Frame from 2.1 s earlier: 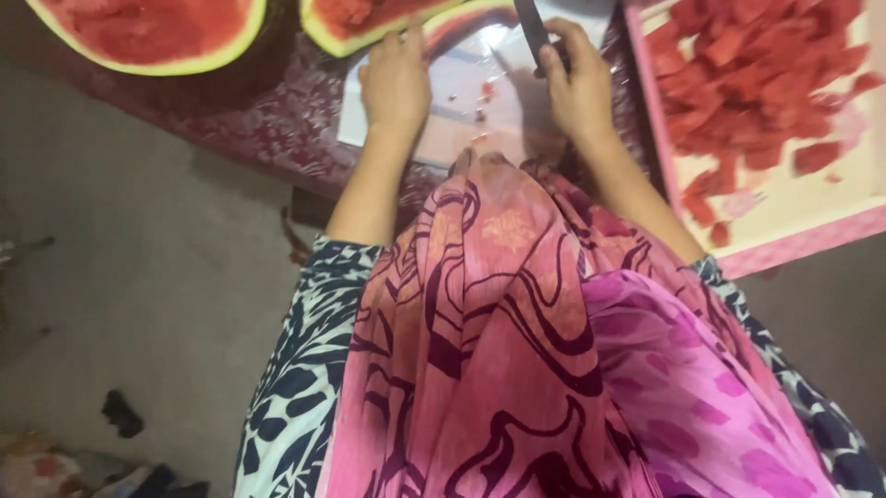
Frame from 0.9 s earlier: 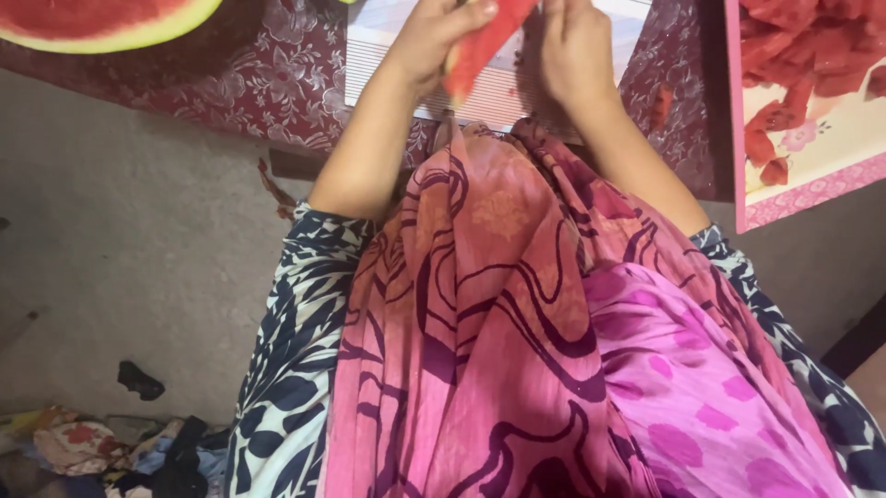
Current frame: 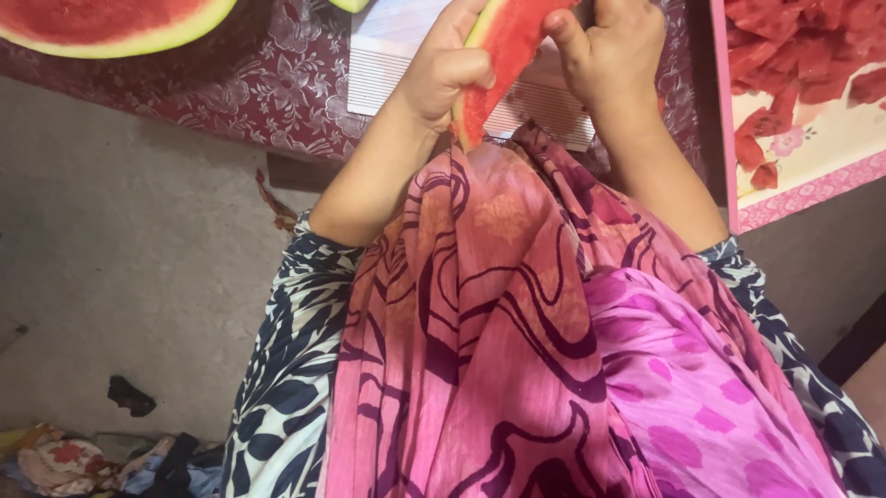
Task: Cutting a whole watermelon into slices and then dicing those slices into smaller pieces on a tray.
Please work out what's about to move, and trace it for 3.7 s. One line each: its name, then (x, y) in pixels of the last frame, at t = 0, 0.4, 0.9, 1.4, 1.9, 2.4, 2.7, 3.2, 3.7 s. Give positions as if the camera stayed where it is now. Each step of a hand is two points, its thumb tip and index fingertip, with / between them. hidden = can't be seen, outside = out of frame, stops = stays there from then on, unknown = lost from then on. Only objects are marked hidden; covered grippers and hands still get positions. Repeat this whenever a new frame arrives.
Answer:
black-handled knife: hidden hidden hidden (459, 41) (508, 46) (526, 39) (536, 35) (555, 27) hidden
long watermelon slice with rind: (507, 41) (513, 37) (495, 34) (473, 55) (448, 33) (421, 10) stops
rindless red watermelon flesh: hidden hidden hidden (486, 29) (521, 23) (527, 22) (530, 22) (523, 37) (523, 37)
left hand: (484, 75)/outside (486, 71)/outside outside outside outside/(436, 13) (526, 21)/(532, 13) (505, 49)/(515, 28) (512, 47)/(520, 3) (511, 88)/(516, 9)
right hand: (548, 24)/(581, 1) (561, 17)/(586, 31) (494, 78)/outside (487, 52)/(510, 76) (525, 53)/(538, 72) (602, 35)/(615, 19) (592, 41)/outside (568, 79)/(559, 28) (557, 40)/outside

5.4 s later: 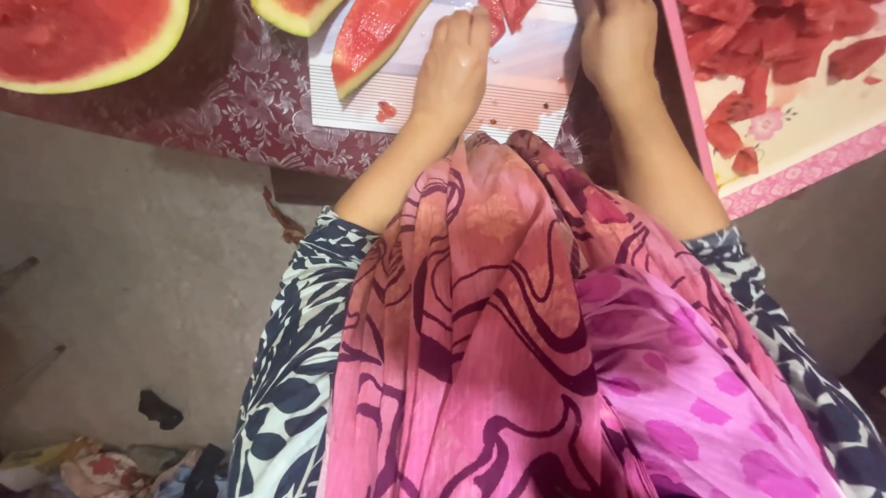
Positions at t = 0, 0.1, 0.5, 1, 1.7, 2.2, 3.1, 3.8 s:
black-handled knife: hidden hidden (513, 44) (519, 38) (527, 31) (519, 49) (527, 39) (519, 71)
rindless red watermelon flesh: (504, 14) (505, 14) (495, 14) (491, 33) (494, 25) (499, 16) (498, 38) (513, 10)
left hand: (476, 51)/(480, 9) (479, 48)/(476, 1) (494, 43)/outside (469, 36)/outside (490, 61)/outside (503, 57)/outside (502, 66)/outside (526, 35)/outside

